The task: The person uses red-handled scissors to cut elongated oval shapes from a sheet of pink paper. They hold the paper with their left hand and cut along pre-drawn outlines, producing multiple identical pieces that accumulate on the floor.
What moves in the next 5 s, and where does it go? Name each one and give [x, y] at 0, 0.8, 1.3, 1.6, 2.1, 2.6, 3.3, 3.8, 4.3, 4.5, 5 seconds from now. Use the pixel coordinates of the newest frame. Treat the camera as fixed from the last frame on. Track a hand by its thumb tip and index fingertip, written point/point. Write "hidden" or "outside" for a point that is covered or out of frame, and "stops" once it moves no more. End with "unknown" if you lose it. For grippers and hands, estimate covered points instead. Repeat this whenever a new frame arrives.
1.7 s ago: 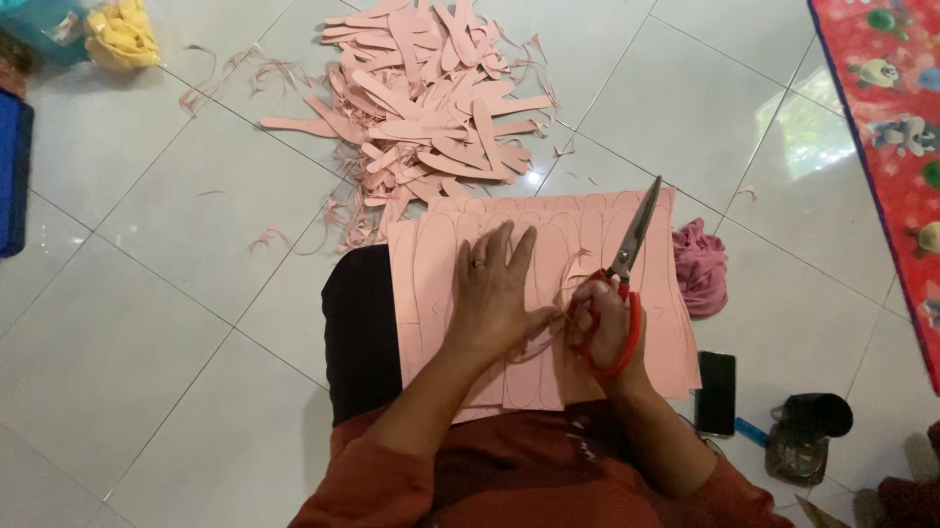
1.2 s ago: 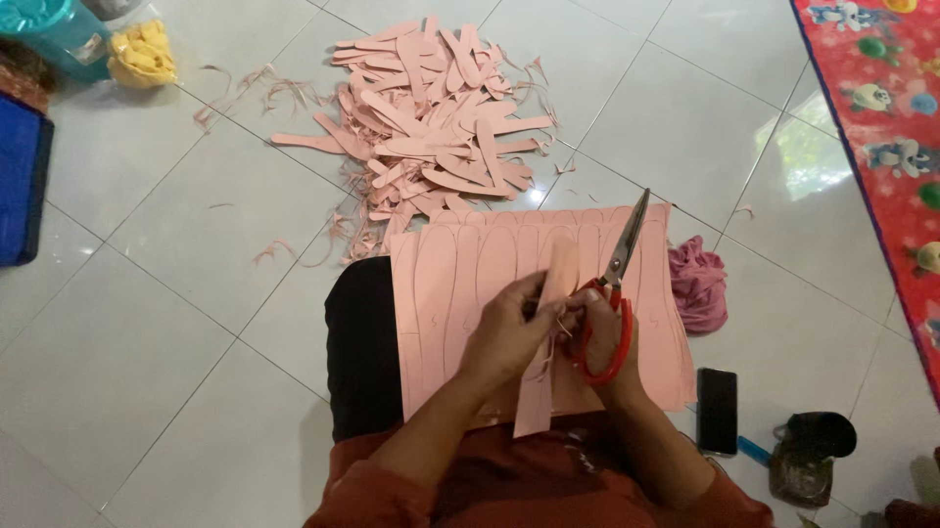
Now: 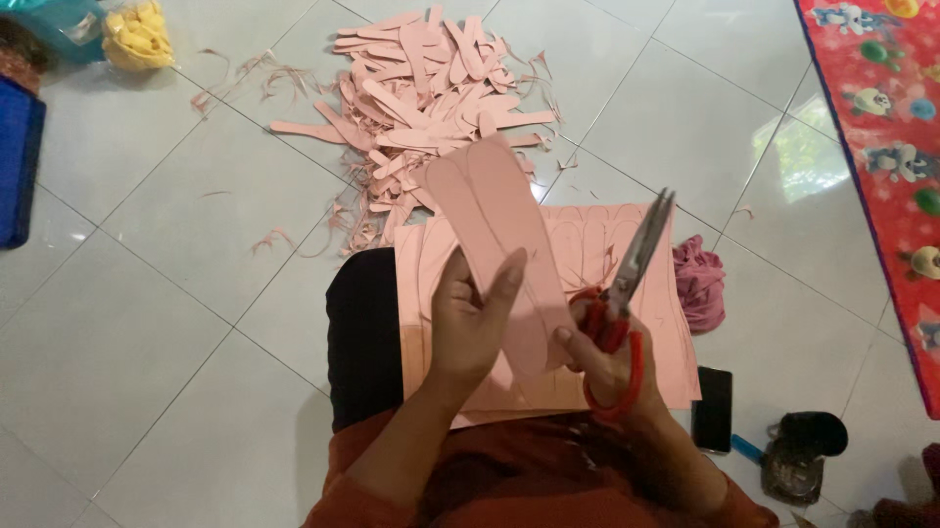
red-handled scissors: [617, 305] [567, 345] [566, 345] [565, 348] [565, 346] [580, 335] [578, 336] [575, 336] [575, 340] [574, 342] [569, 311]
pink paper strip with oval outline: [499, 257] [509, 339] [508, 341] [506, 343] [508, 341] [520, 361] [507, 369] [492, 373] [481, 372] [470, 373] [456, 306]
left hand: [515, 268]/[515, 250] [503, 287]/[502, 263] [503, 287]/[502, 263] [503, 287]/[501, 263] [504, 285]/[504, 259] [528, 305]/[532, 272] [526, 317]/[533, 280] [520, 320]/[532, 292] [509, 325]/[519, 301] [499, 331]/[507, 314] [540, 314]/[552, 306]
right hand: [564, 329]/[570, 333] [559, 376]/[532, 333] [565, 380]/[525, 334] [558, 370]/[546, 357] [557, 354]/[549, 360] [576, 358]/[542, 313] [577, 355]/[543, 342] [574, 357]/[536, 323] [580, 363]/[555, 367] [587, 369]/[578, 378] [576, 325]/[539, 350]

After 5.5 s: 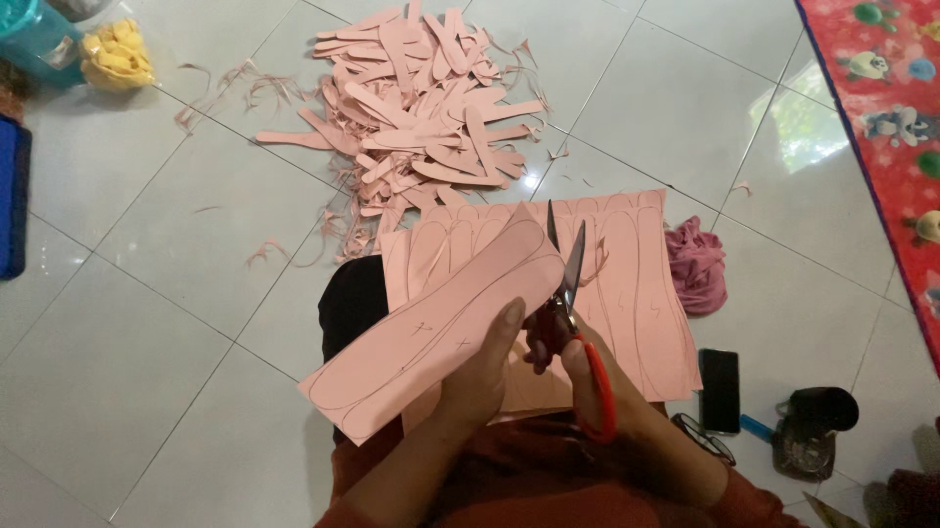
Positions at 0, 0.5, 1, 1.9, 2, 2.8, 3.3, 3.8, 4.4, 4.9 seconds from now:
red-handled scissors: [566, 315] [566, 320] [561, 326] [558, 330] [558, 331] [558, 342] [555, 330] stops
pink paper strip with oval outline: [438, 326] [432, 321] [414, 298] [409, 261] [408, 256] [400, 214] [447, 179] [451, 183] [453, 181] [490, 185]
left hand: [508, 309]/[531, 312] [507, 306]/[547, 312] [479, 304]/[499, 289] [518, 296]/[525, 292] [516, 294]/[522, 290] [499, 300]/[497, 295] [510, 286]/[454, 225] [512, 291]/[464, 230] [505, 290]/[453, 224] [521, 304]/[488, 235]
right hand: [581, 341]/[527, 319] [582, 349]/[522, 341] [580, 352]/[549, 368] [567, 352]/[520, 330] [565, 359]/[525, 341] [559, 365]/[568, 380] [560, 352]/[530, 359] [563, 357]/[541, 365] [554, 354]/[565, 374] [558, 349]/[547, 361]

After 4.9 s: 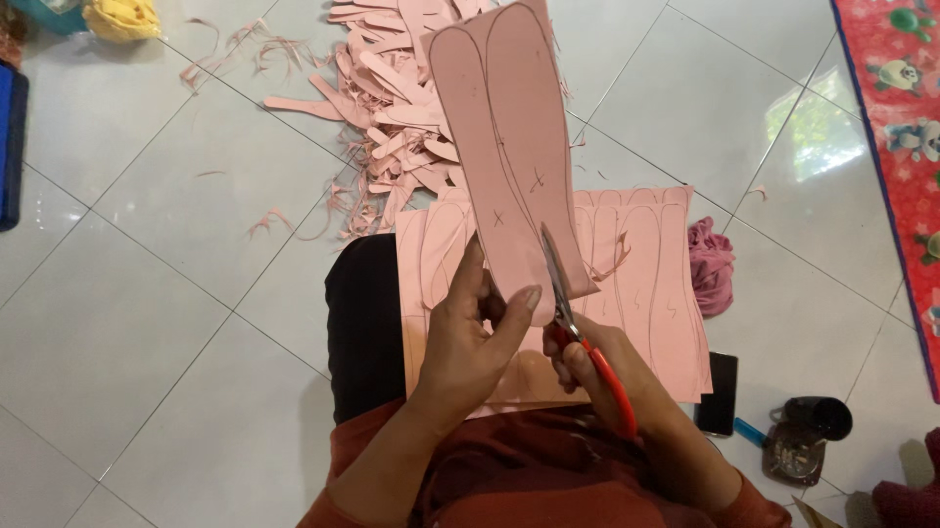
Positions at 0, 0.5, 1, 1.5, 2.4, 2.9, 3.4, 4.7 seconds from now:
pink paper strip with oval outline: [510, 169] [508, 171] [499, 173] [517, 186] [522, 199] [505, 211] [538, 249] [533, 271]
left hand: [532, 294]/[503, 221] [533, 295]/[493, 219] [525, 288]/[488, 217] [519, 278]/[484, 208] [519, 279]/[493, 216] [495, 265]/[471, 206] [518, 295]/[507, 237] [515, 285]/[493, 219]
right hand: [565, 342]/[551, 353] [566, 340]/[549, 352] [564, 340]/[569, 356] [565, 346]/[559, 359] [566, 348]/[574, 370] [572, 373]/[564, 371] [566, 364]/[544, 336] [555, 359]/[546, 330]

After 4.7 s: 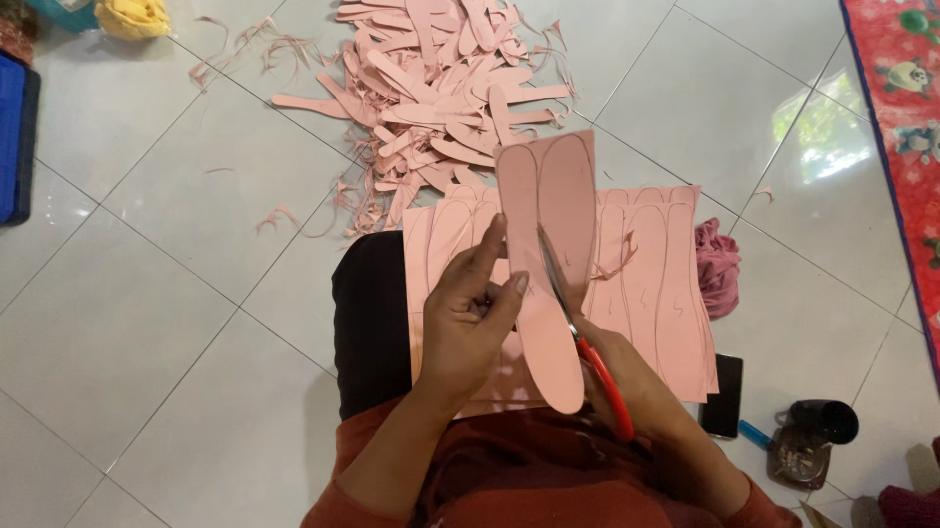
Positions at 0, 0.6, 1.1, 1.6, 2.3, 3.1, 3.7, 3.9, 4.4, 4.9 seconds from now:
red-handled scissors: [576, 331] [582, 338] [582, 341] [585, 336] [565, 296] [565, 295] [573, 321] [576, 316] [579, 321] [590, 311]
pink paper strip with oval outline: [539, 270] [538, 280] [533, 284] [551, 318] [551, 318] [559, 337] [550, 347] [556, 360] [559, 368] [553, 376]
left hand: [521, 283]/[500, 217] [527, 290]/[503, 226] [521, 268]/[503, 214] [540, 295]/[531, 246] [524, 267]/[514, 220] [530, 281]/[520, 237] [525, 283]/[521, 239] [533, 292]/[534, 250] [541, 300]/[540, 254] [545, 300]/[551, 251]
right hand: [560, 358]/[551, 329] [549, 371]/[547, 329] [549, 381]/[546, 335] [556, 344]/[541, 308] [549, 359]/[550, 325] [557, 346]/[554, 330] [587, 347]/[564, 352] [582, 337]/[554, 343] [578, 342]/[571, 350] [586, 338]/[571, 340]

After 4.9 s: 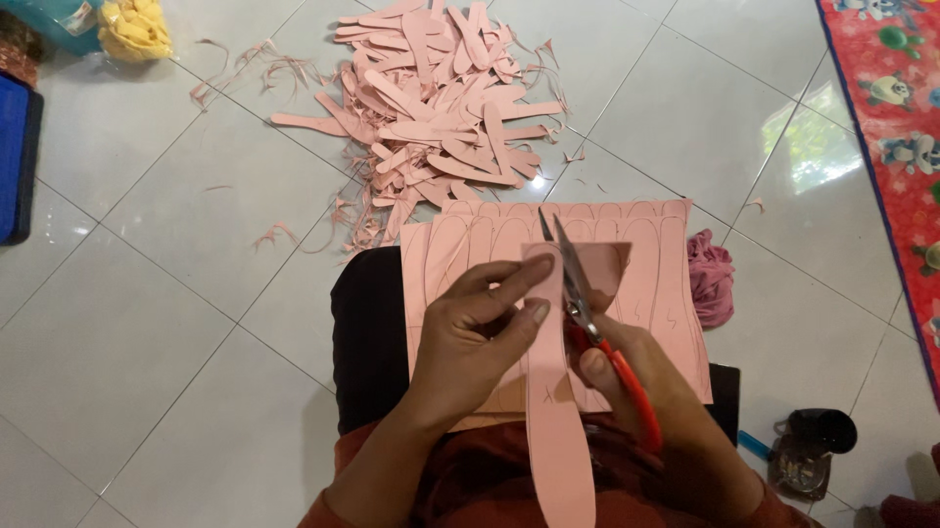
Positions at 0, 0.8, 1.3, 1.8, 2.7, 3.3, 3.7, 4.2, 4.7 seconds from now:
red-handled scissors: [586, 323] [595, 327] [555, 314] [558, 328] [562, 325] [570, 330] [570, 334] [573, 343] [575, 319]
pink paper strip with oval outline: [551, 389] [553, 405] [519, 368] [496, 396] [495, 390] [470, 390] [468, 396] [450, 396] [428, 287]
pink paper offcut: hidden [629, 278] [546, 327] stops
left hand: [541, 313]/[546, 265] [550, 332]/[562, 279] [513, 291]/[515, 249] [514, 316]/[529, 277] [515, 311]/[533, 275] [505, 313]/[528, 284] [509, 322]/[534, 293] [500, 335]/[529, 301] [539, 295]/[535, 256]
right hand: [582, 350]/[568, 352] [608, 367]/[565, 341] [558, 316]/[550, 361] [552, 365]/[533, 340] [562, 353]/[547, 351] [573, 366]/[552, 348] [567, 370]/[553, 351] [585, 379]/[584, 382] [581, 337]/[549, 351]

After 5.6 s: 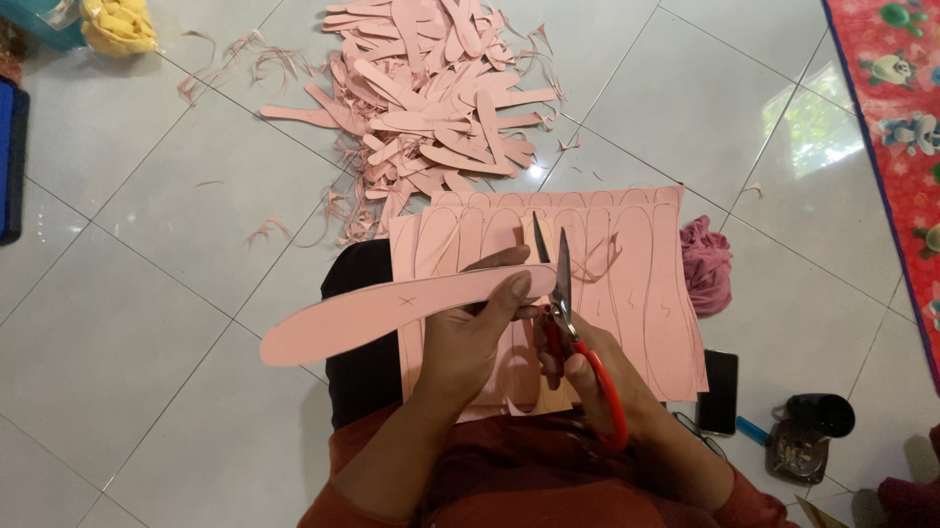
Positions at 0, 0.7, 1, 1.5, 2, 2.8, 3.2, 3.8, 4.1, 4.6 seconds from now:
red-handled scissors: [564, 318] [554, 328] [557, 326] [555, 327] [552, 330] [553, 332] [561, 336] [561, 337] [556, 338] [572, 344]
pink paper strip with oval outline: [407, 304] [393, 238] [400, 219] [405, 202] [424, 183] [430, 181] [475, 204] [465, 201] [460, 219] [504, 249]
left hand: [522, 282]/[526, 256] [500, 273]/[482, 232] [522, 282]/[498, 235] [521, 291]/[487, 221] [513, 285]/[500, 244] [481, 265]/[444, 213] [514, 289]/[486, 228] [508, 280]/[479, 224] [494, 268]/[466, 224] [525, 296]/[504, 246]
right hand: [576, 355]/[538, 347] [569, 370]/[556, 373] [555, 362]/[533, 341] [566, 370]/[546, 361] [554, 367]/[558, 366] [544, 353]/[562, 368] [561, 367]/[540, 334] [545, 349]/[555, 363] [544, 358]/[557, 364] [550, 360]/[539, 321]

